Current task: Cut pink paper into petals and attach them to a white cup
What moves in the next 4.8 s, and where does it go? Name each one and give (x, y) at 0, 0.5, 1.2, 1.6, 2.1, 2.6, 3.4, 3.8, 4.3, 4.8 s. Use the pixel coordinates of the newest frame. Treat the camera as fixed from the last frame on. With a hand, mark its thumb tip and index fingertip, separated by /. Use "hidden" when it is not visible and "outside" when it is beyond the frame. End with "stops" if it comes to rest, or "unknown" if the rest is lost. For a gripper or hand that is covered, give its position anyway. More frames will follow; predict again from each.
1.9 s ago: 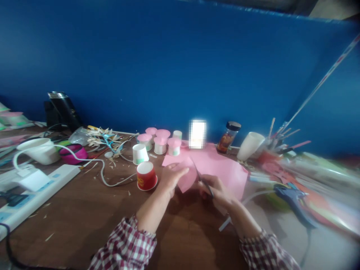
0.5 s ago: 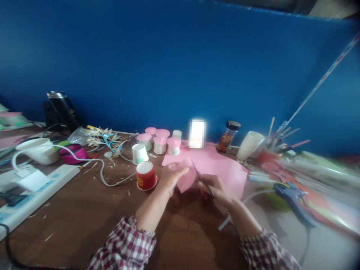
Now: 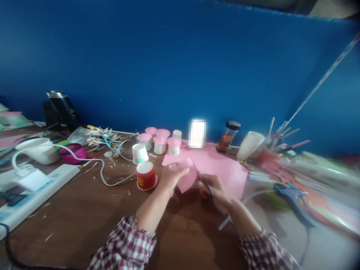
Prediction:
dark-handled scissors: (200, 176) (200, 176) (201, 177) (201, 176) (201, 177) (201, 177) (200, 176) (201, 176) (200, 176) (203, 185)
left hand: (191, 167)/(186, 166) (192, 167)/(185, 166) (190, 168)/(184, 165) (192, 168)/(186, 166) (192, 168)/(186, 166) (191, 168)/(183, 164) (192, 168)/(184, 165) (191, 169)/(185, 165) (192, 169)/(185, 165) (185, 161)/(179, 159)
right hand: (198, 183)/(200, 189) (198, 183)/(199, 189) (198, 183)/(201, 190) (198, 183)/(200, 189) (199, 183)/(202, 190) (198, 182)/(202, 190) (199, 183)/(202, 190) (198, 183)/(202, 190) (199, 183)/(201, 190) (201, 194)/(197, 190)

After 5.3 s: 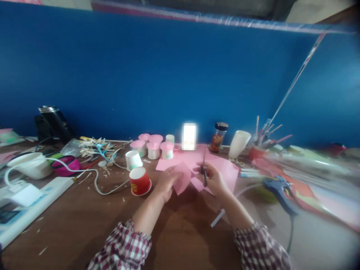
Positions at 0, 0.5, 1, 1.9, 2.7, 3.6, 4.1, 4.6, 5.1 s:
dark-handled scissors: (204, 168) (201, 171) (208, 168) (193, 172) (199, 168) (200, 167) (202, 169) (184, 190) (185, 187)
small pink paper piece: (182, 177) (186, 182) (192, 173) (182, 171) (186, 171) (186, 170) (174, 163) (167, 161) (171, 164)
left hand: (184, 172)/(182, 167) (189, 174)/(190, 169) (186, 172)/(185, 171) (187, 173)/(185, 173) (190, 176)/(187, 175) (190, 176)/(188, 176) (180, 169)/(178, 169) (171, 163)/(168, 162) (178, 166)/(176, 172)
right hand: (195, 175)/(197, 164) (195, 178)/(195, 170) (203, 170)/(204, 164) (198, 179)/(192, 171) (200, 178)/(199, 163) (200, 176)/(198, 166) (196, 171)/(197, 165) (178, 194)/(180, 196) (179, 189)/(180, 191)

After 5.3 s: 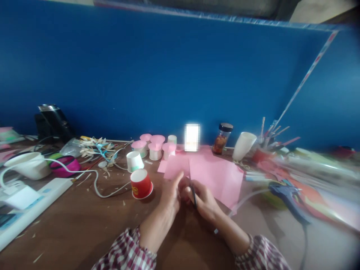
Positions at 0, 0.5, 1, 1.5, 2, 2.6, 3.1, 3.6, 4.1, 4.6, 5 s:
left hand: (186, 171)/(183, 176) (187, 172)/(185, 176) (187, 172)/(187, 178) (188, 174)/(188, 178) stops

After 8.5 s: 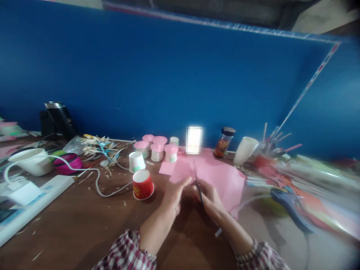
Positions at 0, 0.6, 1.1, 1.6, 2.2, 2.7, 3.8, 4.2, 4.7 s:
left hand: (193, 177)/(192, 180) (193, 177)/(192, 180) (193, 176)/(191, 179) (193, 177)/(191, 179) (193, 177)/(190, 177) (191, 176)/(188, 176) (191, 176)/(188, 174) (191, 175)/(186, 171) (191, 174)/(187, 170)

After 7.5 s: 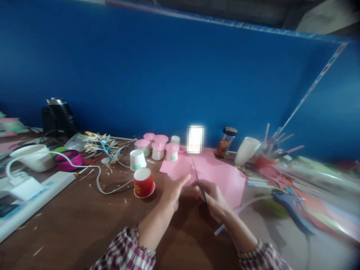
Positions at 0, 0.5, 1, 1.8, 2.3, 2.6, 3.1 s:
right hand: (194, 188)/(192, 186) (195, 188)/(191, 186) (195, 188)/(191, 185) (196, 187)/(192, 187) (195, 187)/(192, 187) (195, 188)/(195, 192) (195, 187)/(197, 193)

